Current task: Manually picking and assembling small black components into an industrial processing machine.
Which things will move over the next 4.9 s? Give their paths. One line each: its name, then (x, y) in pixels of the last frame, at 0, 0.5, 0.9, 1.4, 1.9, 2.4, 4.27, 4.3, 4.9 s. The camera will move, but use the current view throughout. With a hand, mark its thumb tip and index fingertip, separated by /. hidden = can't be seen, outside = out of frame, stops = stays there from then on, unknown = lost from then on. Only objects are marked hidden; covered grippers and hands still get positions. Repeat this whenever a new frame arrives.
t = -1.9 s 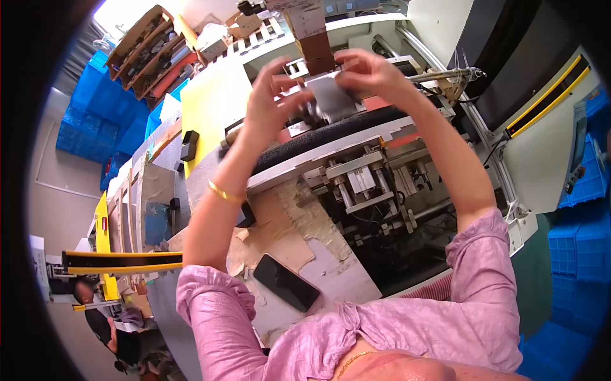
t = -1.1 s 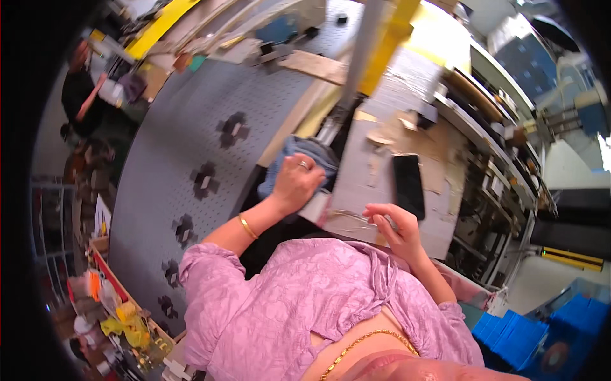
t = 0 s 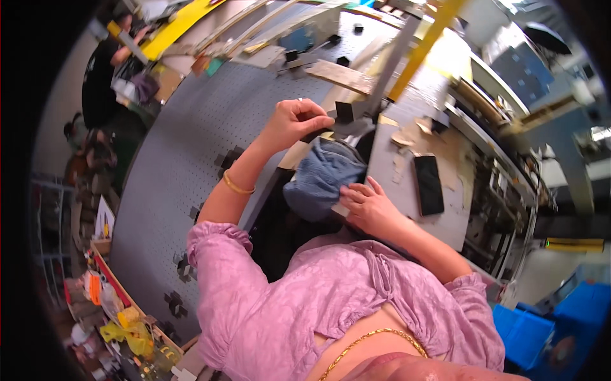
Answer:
small black box with flaps: (339, 124) (521, 231) (541, 192) (536, 133) hidden hidden hidden hidden hidden
small black box with flaps: (229, 162) (229, 162) (229, 162) (229, 162) (229, 162) (257, 129) (541, 148) (543, 145) hidden
left hand: (328, 121)/(326, 120) (476, 212)/(478, 204) (485, 189)/(501, 178) (530, 125)/(539, 105) (387, 130)/(378, 135) (267, 133)/(261, 127) (521, 134)/(524, 115) (524, 130)/(528, 111) (445, 167)/(450, 161)
right hand: (356, 209)/(347, 196) (481, 218)/(480, 197) (498, 198)/(515, 178) (538, 132)/(545, 120) (440, 226)/(435, 220) (347, 214)/(339, 208) (531, 145)/(531, 133) (533, 141)/(535, 130) (453, 215)/(447, 211)

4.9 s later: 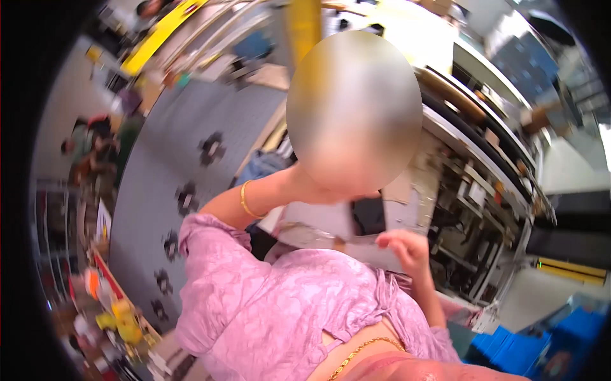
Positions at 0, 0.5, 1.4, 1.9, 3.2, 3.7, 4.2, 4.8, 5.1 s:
small black box with flaps: (212, 148) (212, 144) (315, 356) (474, 272) hidden hidden hidden hidden hidden
small black box with flaps: (186, 198) (186, 198) (186, 198) (186, 198) (186, 198) (217, 145) (233, 185) (401, 281) (454, 228)
left hand: (365, 186)/(370, 179) (230, 145)/(226, 142) (333, 288)/(334, 278) (413, 233)/(432, 220) (275, 144)/(276, 142) (224, 145)/(223, 143) (226, 181)/(225, 178) (387, 274)/(394, 267) (419, 231)/(439, 217)
right hand: (395, 238)/(388, 233) (275, 235)/(272, 228) (360, 276)/(359, 254) (435, 243)/(456, 221) (360, 236)/(386, 208) (366, 213)/(398, 191) (353, 224)/(372, 201) (407, 275)/(414, 250) (444, 238)/(465, 215)

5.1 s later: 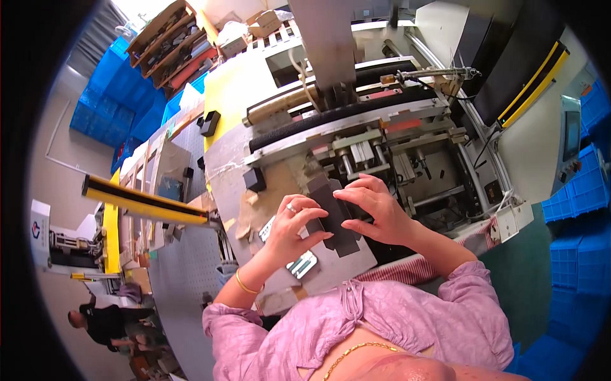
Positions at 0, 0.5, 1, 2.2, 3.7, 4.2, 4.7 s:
small black box with flaps: (330, 216) (337, 72) hidden hidden hidden hidden hidden
small black box with flaps: hidden hidden hidden (231, 273) (334, 58) hidden hidden
small black box with flaps: (243, 372) (243, 372) (243, 372) (243, 372) (243, 372) (243, 372) (225, 266)
left hand: (327, 235)/(325, 214) (322, 70)/(309, 46) (288, 178)/(277, 150) (210, 288)/(210, 285) (325, 58)/(313, 32) (261, 219)/(265, 208) (216, 277)/(208, 275)
right hand: (346, 225)/(339, 193) (347, 62)/(345, 44) (337, 174)/(331, 168) (262, 315)/(255, 305) (342, 53)/(339, 31) (330, 250)/(322, 249) (253, 314)/(249, 309)

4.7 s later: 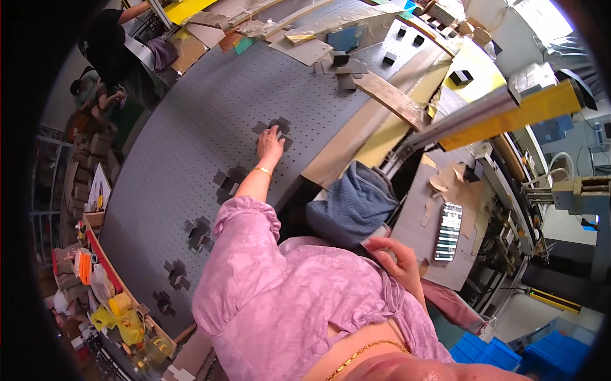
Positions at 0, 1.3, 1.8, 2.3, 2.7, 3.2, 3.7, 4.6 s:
small black box with flaps: (274, 132) (506, 291) (548, 249) (567, 222) hidden hidden hidden hidden
small black box with flaps: (231, 183) (231, 183) (231, 183) (231, 183) (231, 183) (273, 135) (408, 229) (504, 258)
left hand: (281, 140)/(275, 129) (471, 271)/(484, 263) (513, 231)/(532, 220) (549, 194)/(564, 176) (425, 182)/(424, 181) (276, 138)/(273, 134) (398, 220)/(393, 209) (484, 258)/(498, 249)
right hand: (379, 253)/(373, 242) (480, 280)/(495, 266) (522, 244)/(536, 230) (561, 204)/(568, 193) (448, 266)/(442, 261) (370, 246)/(364, 235) (435, 241)/(442, 223) (496, 265)/(512, 252)

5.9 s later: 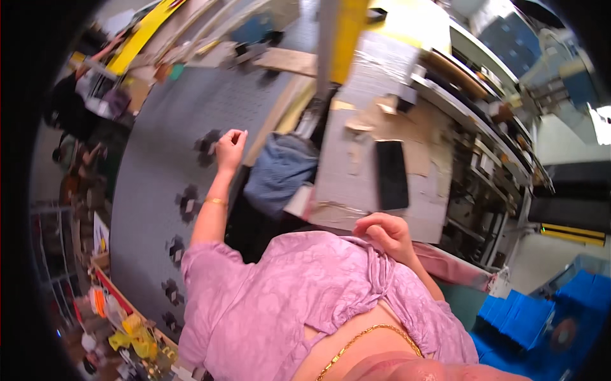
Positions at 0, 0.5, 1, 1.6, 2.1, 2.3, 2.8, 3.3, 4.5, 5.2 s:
small black box with flaps: (210, 148) (222, 131) (312, 271) (478, 249) (532, 169) (533, 117) hidden hidden hidden hidden
small black box with flaps: (188, 203) (188, 203) (188, 203) (188, 203) (188, 203) (188, 203) (188, 203) (215, 143) (452, 240) (520, 153)
left hand: (248, 133)/(246, 135) (231, 130)/(231, 131) (340, 237)/(347, 230) (433, 228)/(444, 213) (488, 150)/(503, 131) (516, 98)/(521, 78) (475, 168)/(490, 157) (221, 145)/(215, 140) (423, 231)/(431, 220) (493, 142)/(509, 121)
right hand: (366, 229)/(356, 228) (282, 226)/(276, 219) (391, 224)/(388, 201) (452, 233)/(466, 210) (506, 166)/(518, 146) (526, 112)/(532, 99) (463, 187)/(458, 181) (306, 225)/(299, 214) (445, 233)/(453, 209) (510, 158)/(521, 139)

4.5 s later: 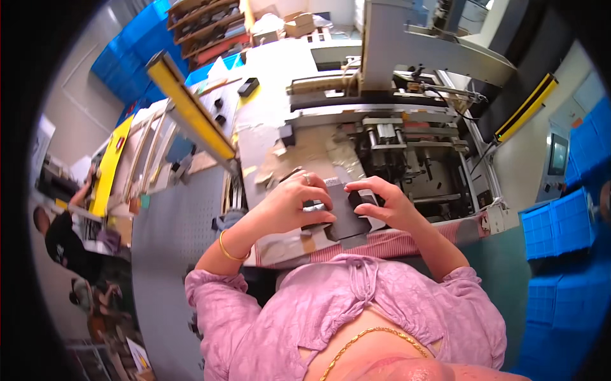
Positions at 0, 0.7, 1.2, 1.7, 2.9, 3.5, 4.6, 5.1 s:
small black box with flaps: (342, 210) (384, 97) (379, 61) hidden hidden hidden hidden hidden
small black box with flaps: (190, 332) (190, 332) (190, 332) (190, 332) (325, 244) (355, 169) hidden hidden
small black box with flaps: (202, 371) (202, 371) (202, 371) (202, 371) (202, 371) (202, 371) (202, 371) (200, 246)
left hand: (329, 220)/(328, 208) (366, 110)/(365, 83) (378, 62)/(368, 37) (207, 224)/(205, 223) (301, 250)/(305, 243) (351, 174)/(355, 150) (255, 188)/(253, 186) (200, 245)/(198, 243)
right hand: (357, 210)/(351, 187) (391, 108)/(391, 85) (403, 47)/(402, 35) (301, 254)/(295, 251) (339, 237)/(324, 220) (371, 174)/(374, 143) (330, 227)/(324, 230) (244, 275)/(242, 270)

